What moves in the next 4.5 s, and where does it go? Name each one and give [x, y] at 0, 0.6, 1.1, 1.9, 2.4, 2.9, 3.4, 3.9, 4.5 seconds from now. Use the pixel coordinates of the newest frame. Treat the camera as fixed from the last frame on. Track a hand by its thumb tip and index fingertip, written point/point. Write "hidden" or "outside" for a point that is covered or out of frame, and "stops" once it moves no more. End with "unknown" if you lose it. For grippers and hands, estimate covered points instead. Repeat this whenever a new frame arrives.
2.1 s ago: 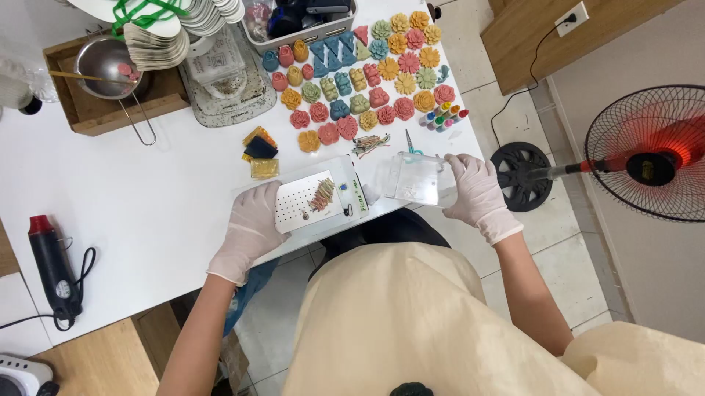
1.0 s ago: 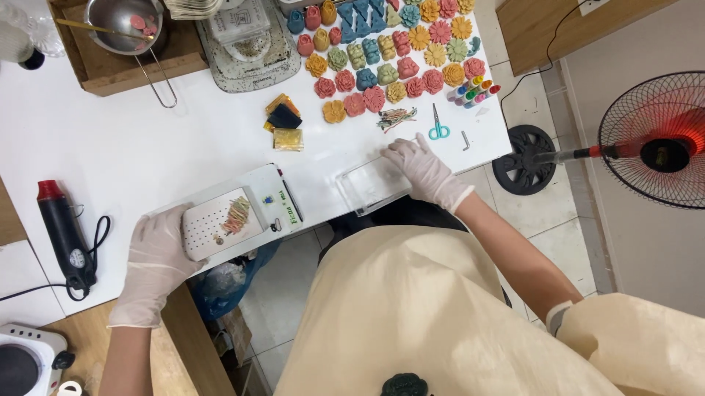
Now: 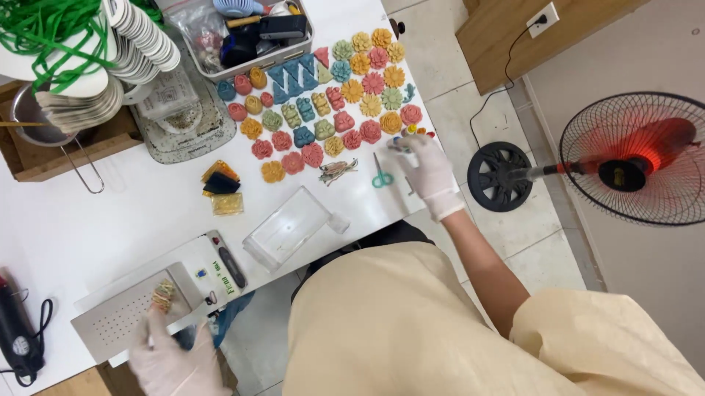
clear plastic box: [287, 228] [287, 228] [287, 228] [287, 247] [288, 242] [285, 238] stops
small bottles with yellow, orange and red caps: [421, 131] [406, 141] [410, 133] [289, 228] [290, 224] [299, 211] [299, 208] [304, 202] [304, 202]
left hand: [208, 330]/[156, 312] [382, 196]/[364, 170] [350, 237]/[328, 220] [325, 258]/[315, 244] [308, 239]/[297, 238] [303, 226]/[297, 225] [305, 226]/[300, 224] [302, 230]/[297, 226] [290, 259]/[285, 255]
right hand: [397, 160]/[399, 144] [411, 140]/[410, 125] [409, 140]/[412, 127] [286, 243]/[277, 233] [296, 240]/[276, 226] [304, 223]/[295, 191] [302, 212]/[302, 190] [370, 168]/[371, 151] [383, 159]/[390, 147]

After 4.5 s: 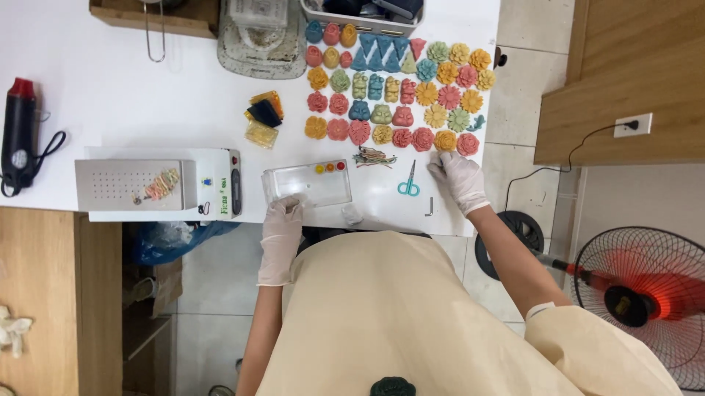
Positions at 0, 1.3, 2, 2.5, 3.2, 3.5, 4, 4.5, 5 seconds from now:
clear plastic box: [307, 185] [312, 184] [316, 182] [321, 180] [313, 170] stops
small bottles with blue, green and pink caps: [441, 165] [288, 179] [304, 170] [309, 165] [306, 154] stops
left hand: [299, 207]/[296, 201] [280, 184]/[305, 181] [278, 168]/[305, 172] [281, 156]/[314, 164] [286, 165]/[317, 180] [298, 168]/[323, 177] [304, 170]/[322, 180] [298, 179]/[316, 183] [295, 184]/[313, 184]
right hand: [429, 167]/[442, 160] [293, 180]/[290, 177] [328, 189]/[320, 155] [314, 176]/[315, 148] [400, 49]/[402, 46] [387, 15]/[396, 11] [381, 2]/[390, 12] outside/[384, 15] [402, 4]/[404, 0]

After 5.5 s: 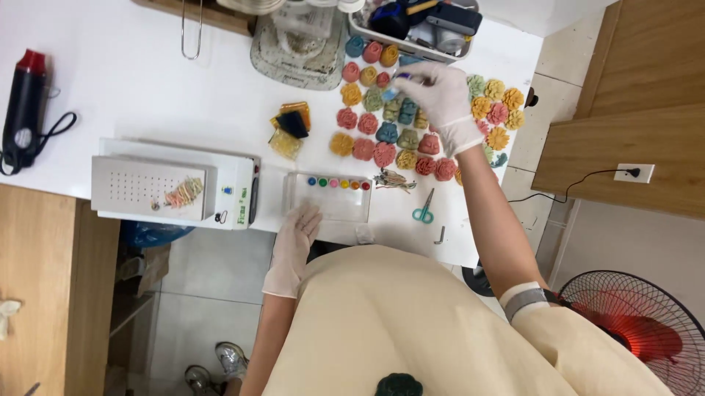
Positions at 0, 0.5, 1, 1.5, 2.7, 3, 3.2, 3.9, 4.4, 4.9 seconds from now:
small bottle with purple cap: [399, 82] [304, 180] [299, 175] stops
small clear plastic packet: [365, 233] [365, 233] [365, 233] [365, 233] [367, 222] [355, 203] [312, 197] [307, 187] [306, 196] [304, 205]
left hand: [298, 213]/[310, 205] [279, 221]/[293, 212] [291, 186]/[307, 186] [296, 177]/[314, 181] [277, 226]/[293, 218] [264, 223]/[274, 215] [267, 218]/[275, 211] [282, 215]/[281, 205] [341, 226]/[343, 207] [364, 209]/[363, 193]
right hand: [399, 83]/[402, 71] [296, 189]/[293, 182] [325, 182]/[326, 160] [409, 252]/[414, 243] [363, 228]/[380, 220] [348, 216]/[361, 202] [315, 207]/[314, 192] [305, 201]/[307, 197] [450, 211]/[450, 204] [428, 213]/[435, 200]

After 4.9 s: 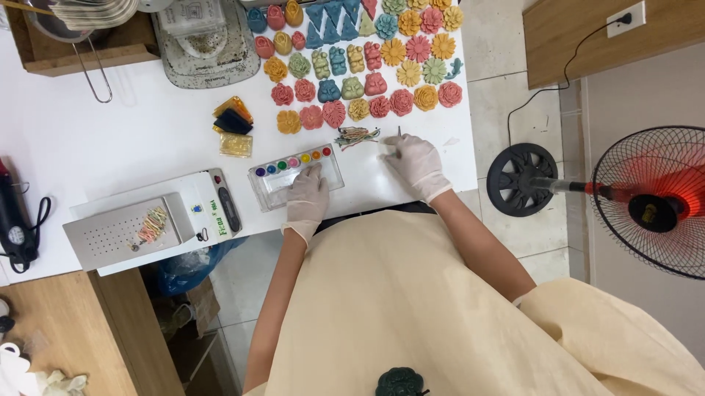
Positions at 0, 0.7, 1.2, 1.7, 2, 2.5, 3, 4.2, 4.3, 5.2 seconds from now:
gold foil packets: [236, 145] [236, 145] [236, 145] [236, 145] [236, 145] [241, 153] [239, 139] [294, 190] [283, 195] [248, 210]
dark blue pigment packet: [233, 122] [233, 122] [233, 122] [233, 122] [225, 128] [233, 133] [252, 119] [361, 171] [356, 175] [358, 167]
orange and olive pigment packets: [233, 108] [233, 108] [233, 108] [233, 108] [219, 120] [228, 128] [256, 109] [362, 182] [356, 188] [352, 176]
left hand: [324, 180]/[318, 166] [317, 209]/[311, 196] [303, 226]/[299, 215] [269, 254]/[261, 243] [255, 270]/[247, 260] [253, 266]/[246, 255] [261, 241]/[256, 226] [283, 189]/[283, 178] [271, 194]/[270, 184] [231, 221]/[231, 205]
right hand: [384, 158]/[386, 142] [348, 138]/[348, 128] [339, 154]/[344, 139] [222, 126]/[195, 101] [224, 146]/[205, 117] [231, 155]/[222, 124] [235, 146]/[241, 128] [354, 185]/[354, 168] [352, 187]/[352, 165] [352, 178]/[349, 158]

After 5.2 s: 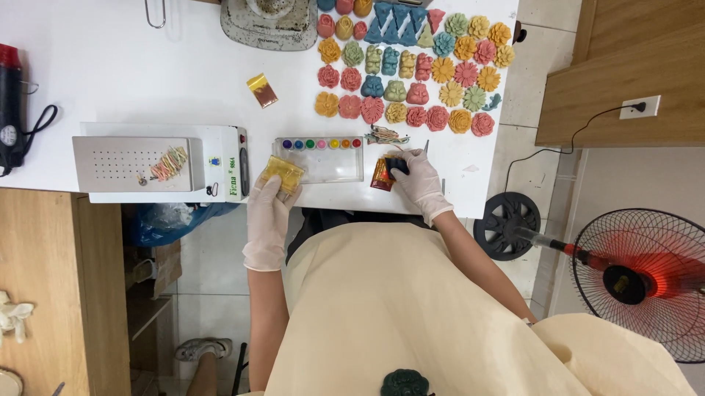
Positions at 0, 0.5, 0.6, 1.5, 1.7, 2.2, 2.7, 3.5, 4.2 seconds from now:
gold foil packets: [282, 176] [280, 172] [278, 171] [331, 199] [357, 207] [366, 198] [387, 189] [382, 182] [381, 190]
dark blue pigment packet: [397, 166] [405, 155] [405, 156] [412, 167] [416, 166] [422, 166] [425, 177] [407, 180] [456, 168]
orange and olive pigment packets: [383, 174] [388, 163] [389, 162] [399, 157] stops
left hand: [275, 179]/[277, 164] [268, 173]/[273, 159] [266, 171]/[271, 158] [324, 191]/[329, 183] [360, 206]/[362, 197] [370, 196]/[371, 188] [387, 173]/[397, 176] [400, 185]/[398, 181] [385, 192]/[385, 184]
right hand: [393, 173]/[395, 154] [396, 164]/[403, 142] [395, 165]/[405, 139] [429, 175]/[439, 151] [413, 181]/[422, 149] [427, 174]/[435, 163] [445, 169]/[444, 168] [414, 192]/[412, 182] [462, 173]/[467, 170]

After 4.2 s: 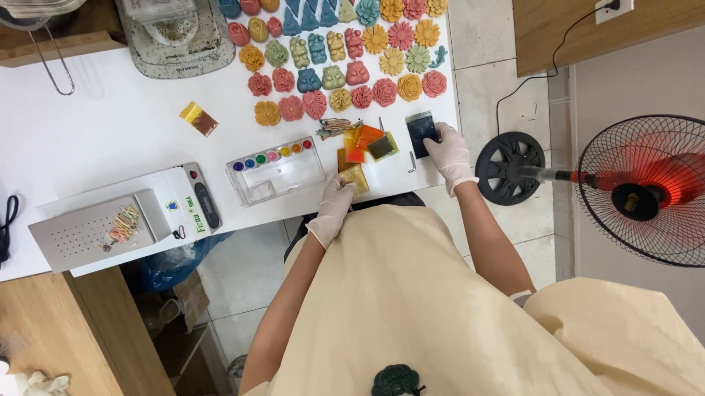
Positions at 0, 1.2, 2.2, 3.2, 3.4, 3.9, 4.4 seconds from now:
gold foil packets: [355, 179] [360, 171] [388, 169] [413, 134] [423, 129] [420, 126] [376, 146]
dark blue pigment packet: [422, 134] [412, 124] [412, 124] [412, 124] [412, 124] [412, 124] [376, 167]
left hand: [352, 184]/[352, 175] [351, 176]/[354, 170] [390, 189]/[392, 168] [385, 184]/[379, 165] [386, 186]/[382, 168] [379, 188]/[377, 171] [354, 138]/[365, 132]
right hand: [427, 140]/[432, 134] [360, 188]/[359, 157] [405, 164]/[404, 154] [424, 139]/[421, 141] [424, 144]/[449, 129] [422, 139]/[433, 123] [370, 145]/[365, 132]

